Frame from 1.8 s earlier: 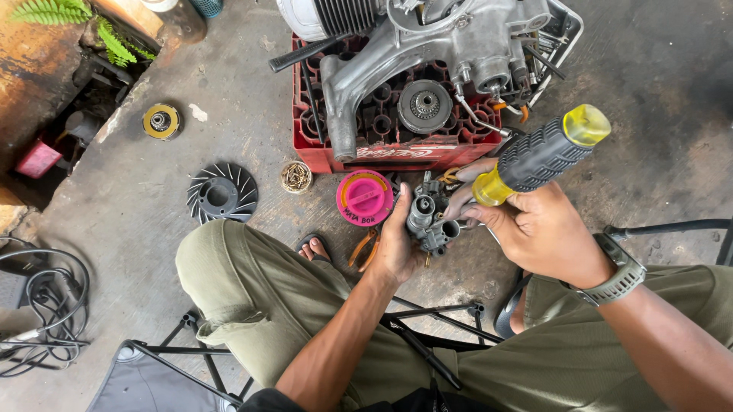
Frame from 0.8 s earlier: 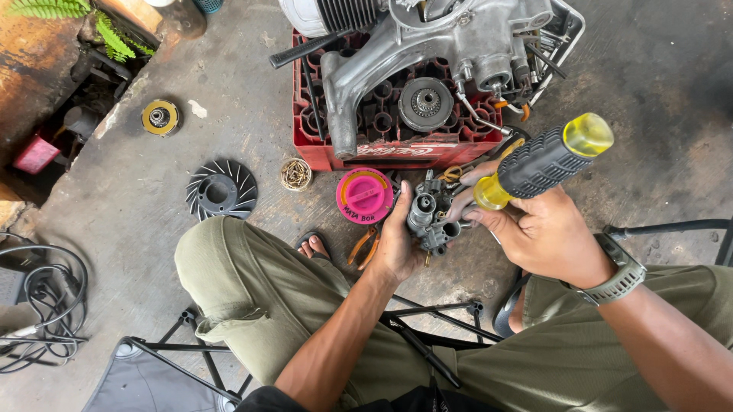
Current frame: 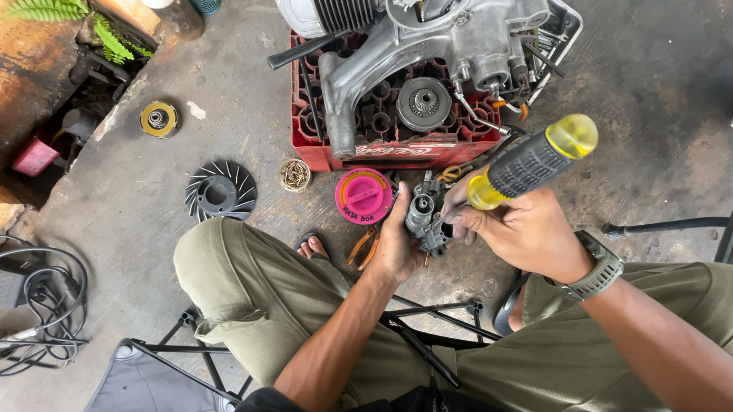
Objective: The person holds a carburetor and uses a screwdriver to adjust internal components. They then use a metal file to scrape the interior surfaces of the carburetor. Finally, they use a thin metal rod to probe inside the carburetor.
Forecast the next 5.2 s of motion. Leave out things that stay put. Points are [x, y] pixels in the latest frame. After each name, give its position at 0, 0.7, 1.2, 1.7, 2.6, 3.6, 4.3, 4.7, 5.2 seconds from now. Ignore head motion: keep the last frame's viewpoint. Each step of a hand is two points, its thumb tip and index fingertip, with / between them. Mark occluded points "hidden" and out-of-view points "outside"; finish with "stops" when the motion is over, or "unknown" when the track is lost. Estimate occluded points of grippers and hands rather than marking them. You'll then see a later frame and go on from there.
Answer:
grey metal carburetor: [428, 219] [427, 218] [426, 219] [426, 218] [424, 217] [426, 218] [424, 218] [419, 214] [411, 209]
yellow and black screwdriver: [510, 177] [512, 180] [511, 187] [518, 178] [517, 179] [512, 186] [492, 163] [493, 162] [484, 160]
left hand: [402, 191]/[443, 212] [401, 191]/[449, 204] [402, 191]/[446, 204] [401, 191]/[447, 203] [399, 189]/[446, 204] [400, 189]/[443, 206] [399, 188]/[439, 217] [390, 185]/[432, 211] [382, 182]/[428, 195]
right hand: [456, 214]/[454, 217] [457, 218]/[448, 213] [454, 221]/[451, 220] [453, 218]/[450, 213] [456, 215]/[449, 218] [465, 216]/[448, 217] [471, 213]/[460, 167] [472, 201]/[458, 173] [463, 197]/[452, 170]

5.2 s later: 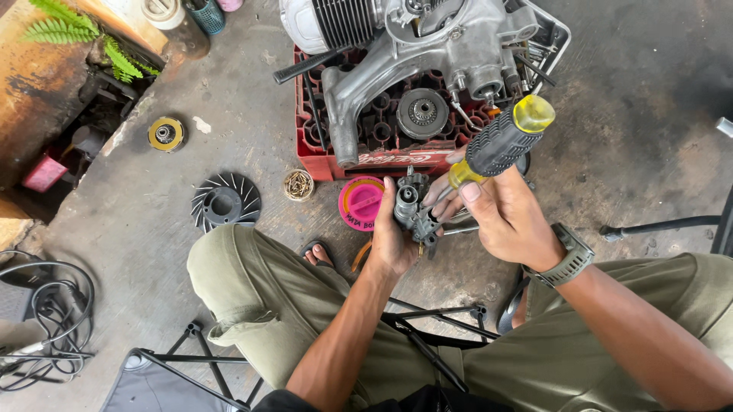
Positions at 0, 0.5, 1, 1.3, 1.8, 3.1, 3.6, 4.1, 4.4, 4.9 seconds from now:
yellow and black screwdriver: [482, 159] [481, 163] [480, 162] [477, 166] [487, 159] [492, 161] [495, 175] [534, 167] [525, 164] [526, 178]
left hand: [386, 185]/[430, 198] [389, 185]/[431, 198] [391, 178]/[435, 194] [393, 183]/[434, 198] [394, 182]/[436, 198] [393, 181]/[433, 194] [395, 180]/[430, 195] [400, 191]/[417, 173] [395, 194]/[410, 176] [399, 199]/[408, 176]
right hand: [464, 194]/[453, 169] [466, 200]/[456, 154] [459, 192]/[446, 168] [454, 199]/[453, 179] [456, 191]/[455, 169] [465, 196]/[452, 178] [464, 209]/[453, 192] [486, 189]/[486, 159] [482, 188]/[483, 165] [472, 189]/[481, 166]

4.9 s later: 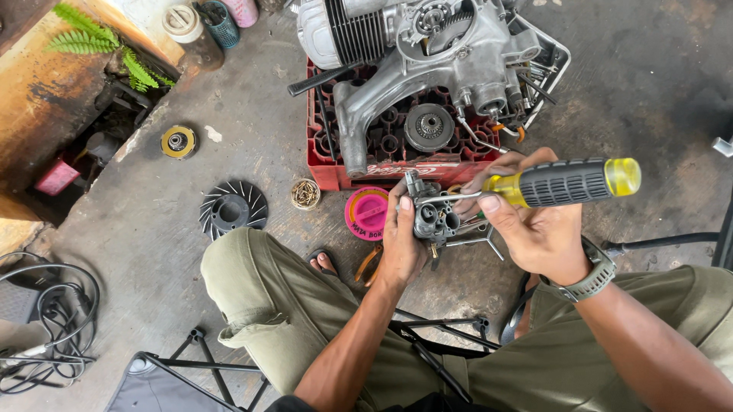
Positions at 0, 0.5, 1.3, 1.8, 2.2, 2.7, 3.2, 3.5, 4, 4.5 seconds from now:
grey metal carburetor: [433, 214] [433, 214] [411, 192] [326, 188] [370, 193] [402, 193] [431, 205] [424, 209] [430, 217] [444, 205]
yellow and black screwdriver: [531, 187] [540, 193] [557, 171] [493, 182] [493, 203] [477, 211] [477, 211] [477, 211] [477, 211] hidden
flat metal file with yellow and black handle: hidden hidden hidden hidden [490, 182] [490, 182] [500, 176] [525, 178] [615, 167] [568, 172]
left hand: [406, 208]/[416, 187] [407, 212]/[415, 187] [389, 187]/[392, 164] [283, 182]/[320, 167] [332, 182]/[362, 175] [370, 180]/[401, 176] [403, 190]/[430, 178] [399, 191]/[426, 183] [406, 201]/[444, 178] [419, 193]/[446, 176]
right hand: [480, 196]/[489, 176] [489, 205]/[511, 184] [531, 184]/[541, 163] [482, 196]/[494, 175] [486, 207]/[517, 198] [489, 199]/[512, 187] [505, 172]/[527, 158] [546, 172]/[562, 161] [706, 211]/[723, 205] [627, 273]/[606, 199]

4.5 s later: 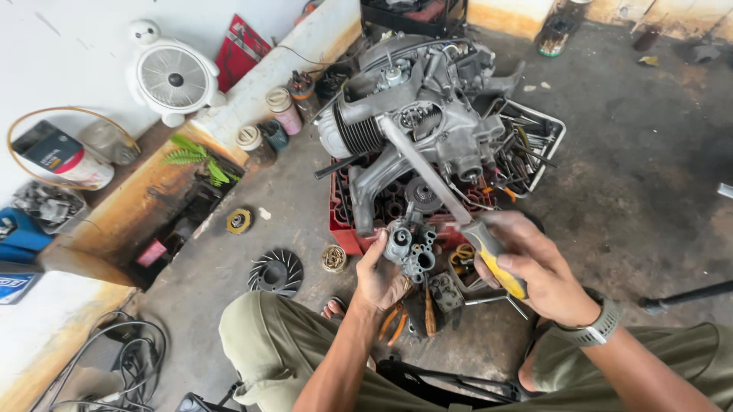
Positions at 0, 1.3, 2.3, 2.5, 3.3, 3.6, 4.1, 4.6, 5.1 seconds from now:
grey metal carburetor: [410, 248] [447, 248] [441, 281] [439, 278] [440, 280] [434, 280] [437, 281] stops
flat metal file with yellow and black handle: [456, 209] [508, 198] [467, 262] [463, 262] [462, 249] [460, 276] [464, 262] stops
left hand: [388, 239]/[411, 227] [409, 264]/[424, 223] [420, 277]/[439, 263] [418, 277]/[434, 261] [420, 279]/[434, 264] [414, 279]/[429, 265] [417, 281]/[430, 264] stops
right hand: [504, 273]/[480, 224] [476, 252]/[492, 237] [474, 314]/[472, 276] [471, 309]/[470, 274] [470, 293]/[470, 263] [471, 326]/[467, 290] [472, 310]/[469, 277] [471, 307]/[467, 280] [472, 311]/[468, 285]

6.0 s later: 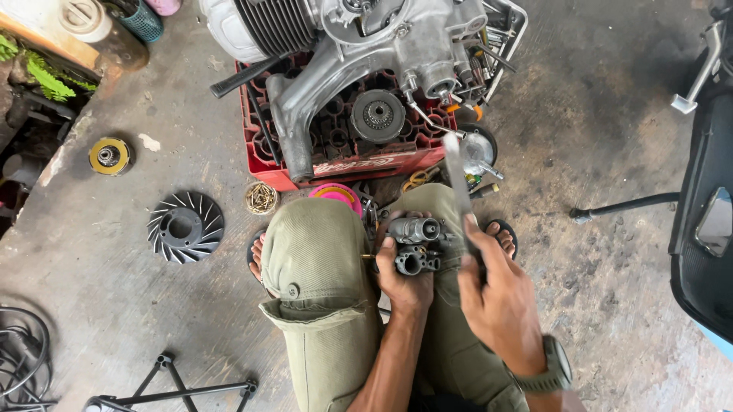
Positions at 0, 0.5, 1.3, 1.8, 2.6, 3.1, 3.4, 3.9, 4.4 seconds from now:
flat metal file with yellow and black handle: [464, 206] [463, 207] [463, 240] [511, 240] [461, 231] [468, 239] [469, 230] [464, 242] [461, 221]
right hand: [469, 267]/[468, 241] [468, 266]/[467, 237] [468, 303]/[467, 270] [528, 261]/[523, 229] [466, 289]/[462, 259] [470, 296]/[467, 265] [470, 286]/[471, 252] [468, 301]/[464, 279] [463, 280]/[463, 241]

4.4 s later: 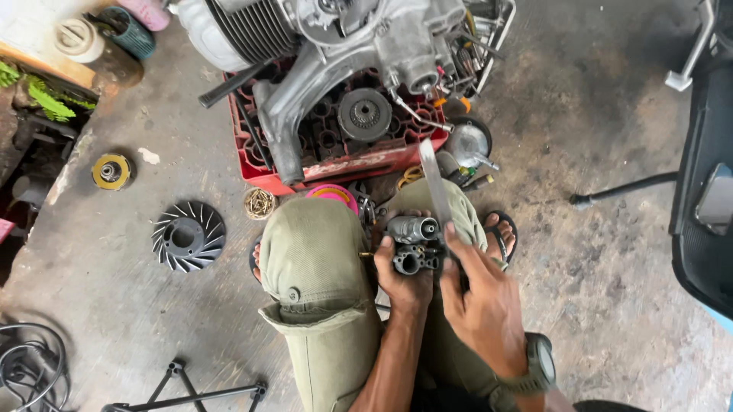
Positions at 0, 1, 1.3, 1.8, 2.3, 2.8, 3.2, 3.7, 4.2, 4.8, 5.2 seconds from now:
right hand: [450, 272]/[447, 233] [451, 282]/[450, 247] [452, 275]/[446, 250] [455, 284]/[454, 246] [454, 277]/[449, 247] [455, 272]/[452, 241] [450, 263]/[446, 238] [452, 280]/[449, 255] [449, 265]/[447, 234] [449, 264]/[444, 238] [453, 282]/[450, 257]

